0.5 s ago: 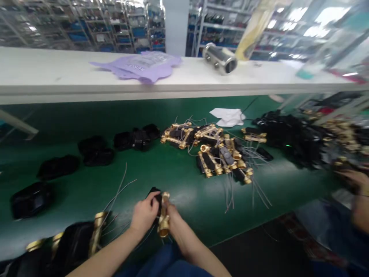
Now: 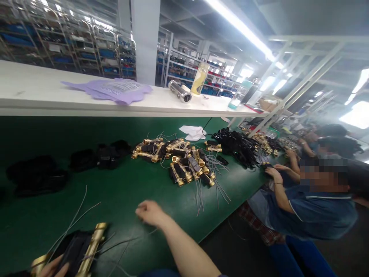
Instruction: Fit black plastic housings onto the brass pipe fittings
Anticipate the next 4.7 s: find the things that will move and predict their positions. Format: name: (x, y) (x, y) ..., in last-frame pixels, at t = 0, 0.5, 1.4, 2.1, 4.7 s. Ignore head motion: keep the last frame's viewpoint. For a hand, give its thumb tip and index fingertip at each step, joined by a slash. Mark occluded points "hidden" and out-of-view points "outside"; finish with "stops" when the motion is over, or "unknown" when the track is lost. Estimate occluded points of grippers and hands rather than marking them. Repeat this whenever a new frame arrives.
black plastic housing: (98, 236) (72, 257) (64, 261) stops
brass pipe fitting with wires: (110, 246) (84, 260) (91, 244) stops
black plastic housing: (42, 183) (42, 183) (43, 185) (59, 215) (134, 194)
brass pipe fitting with wires: (180, 169) (180, 167) (167, 208) (155, 238) (136, 229)
right hand: (140, 208)/(143, 204) (176, 159)/(175, 158) (164, 209)/(166, 204) (147, 239)/(151, 223) (134, 206)/(130, 211)

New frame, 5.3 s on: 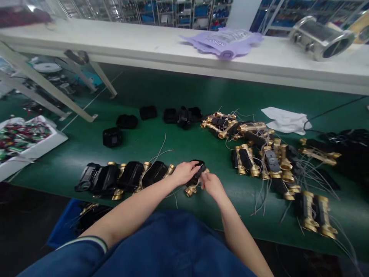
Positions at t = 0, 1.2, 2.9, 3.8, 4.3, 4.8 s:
black plastic housing: (155, 173) (165, 180) hidden (192, 178) (171, 182) outside
brass pipe fitting with wires: (168, 172) (175, 186) hidden (187, 189) hidden hidden
black plastic housing: (196, 171) (192, 156) (192, 156) (192, 156) (184, 166) (57, 239)
brass pipe fitting with wires: (197, 183) (196, 165) (196, 165) (196, 165) hidden hidden
brass fitting with black housing: (133, 175) (134, 174) hidden (185, 209) (149, 225) outside
pair of brass fittings with black housings: (101, 179) (101, 179) (101, 179) (98, 184) (15, 249) outside
left hand: (197, 164)/(197, 161) (157, 163)/(155, 159) (164, 202)/(174, 194) (85, 170)/(91, 185) outside outside
right hand: (200, 173)/(200, 183) (171, 174)/(177, 184) unknown

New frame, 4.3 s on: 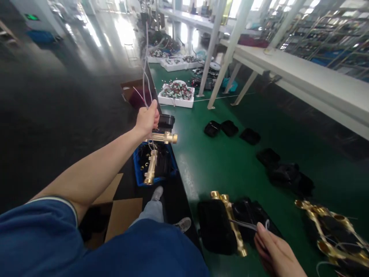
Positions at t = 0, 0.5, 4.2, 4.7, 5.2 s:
black plastic housing: (247, 217) (141, 140) hidden hidden hidden
black plastic housing: (264, 219) (172, 159) hidden hidden hidden
brass fitting with black housing: (220, 225) (120, 148) hidden hidden hidden
pair of brass fittings with black housings: (159, 142) (106, 136) hidden hidden hidden
black plastic housing: (212, 129) (212, 129) (212, 129) (215, 147) (218, 168)
left hand: (154, 98)/(152, 114) (114, 118)/(109, 130) (222, 177)/(218, 180) unknown
right hand: (255, 220)/(262, 245) (143, 135)/(152, 156) unknown

